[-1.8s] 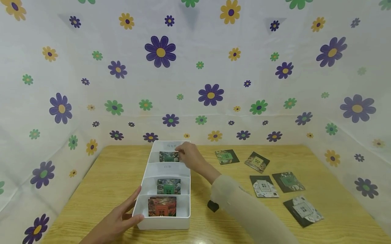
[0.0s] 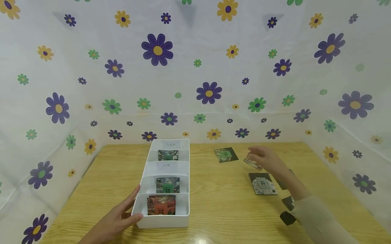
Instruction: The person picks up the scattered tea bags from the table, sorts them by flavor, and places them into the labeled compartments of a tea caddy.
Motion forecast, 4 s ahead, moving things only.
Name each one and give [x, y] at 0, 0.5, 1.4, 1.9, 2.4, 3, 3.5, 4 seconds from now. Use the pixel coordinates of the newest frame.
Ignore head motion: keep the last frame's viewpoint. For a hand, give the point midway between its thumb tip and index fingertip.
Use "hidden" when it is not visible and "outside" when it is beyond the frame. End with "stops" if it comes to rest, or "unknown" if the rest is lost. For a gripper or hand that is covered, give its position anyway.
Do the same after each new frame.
teal and black tea bag: [283, 183] [283, 183] [285, 178] [282, 176] [282, 175] [285, 174] [290, 168] [278, 153]
right hand: [248, 150] [270, 153] [286, 179] [282, 174] [284, 176] [287, 172] [294, 162] [286, 147]

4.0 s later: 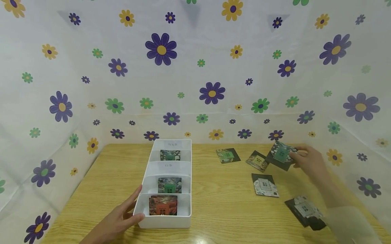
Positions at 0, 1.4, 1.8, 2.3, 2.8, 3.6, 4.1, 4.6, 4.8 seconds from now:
teal and black tea bag: [282, 155] [202, 145] [186, 141] [176, 146] [170, 155] stops
right hand: [289, 149] [211, 137] [196, 136] [185, 140] [179, 148] [178, 150] [189, 144] [219, 144] [233, 148]

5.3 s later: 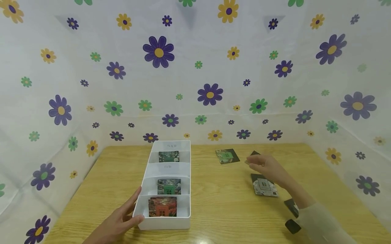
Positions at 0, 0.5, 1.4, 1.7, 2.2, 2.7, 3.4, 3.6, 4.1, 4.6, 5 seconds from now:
white and black tea bag: [265, 186] [265, 186] [264, 190] [261, 191] [259, 192] [255, 193] [256, 194] [258, 196] [253, 192] [239, 176] [217, 158]
right hand: [247, 161] [253, 173] [254, 179] [255, 181] [258, 183] [254, 179] [247, 182] [250, 181] [252, 177] [241, 162] [224, 148]

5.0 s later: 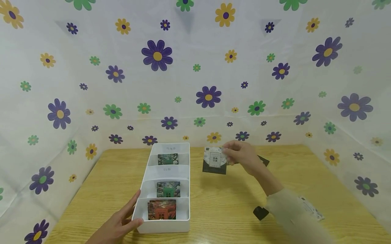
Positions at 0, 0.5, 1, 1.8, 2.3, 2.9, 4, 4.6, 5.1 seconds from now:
white and black tea bag: [215, 160] [185, 157] [172, 166] [167, 174] stops
white and black tea bag: [313, 209] [313, 209] [313, 209] [313, 209] [313, 209] [313, 209] [313, 209] [313, 209] [301, 215]
right hand: [223, 149] [195, 147] [180, 155] [176, 167] [178, 161] [207, 163] [268, 175] [299, 196] [311, 210]

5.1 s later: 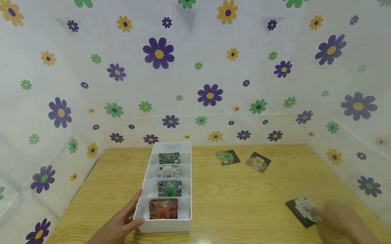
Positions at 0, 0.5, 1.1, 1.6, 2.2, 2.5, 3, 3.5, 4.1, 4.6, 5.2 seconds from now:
white and black tea bag: [304, 211] [300, 209] [289, 203] [288, 203] [284, 199] [277, 190] [257, 173] [232, 162] [206, 154] [193, 155] [180, 160]
right hand: [314, 209] [301, 202] [287, 195] [284, 195] [282, 185] [279, 178] [262, 162] [240, 151] [214, 144] [201, 144] [188, 149]

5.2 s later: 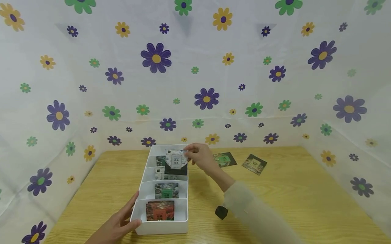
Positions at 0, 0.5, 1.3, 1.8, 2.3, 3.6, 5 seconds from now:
white and black tea bag: [177, 162] [168, 171] [166, 174] stops
right hand: [185, 151] [178, 163] [176, 169] [179, 161] [201, 151] [253, 151] [257, 169]

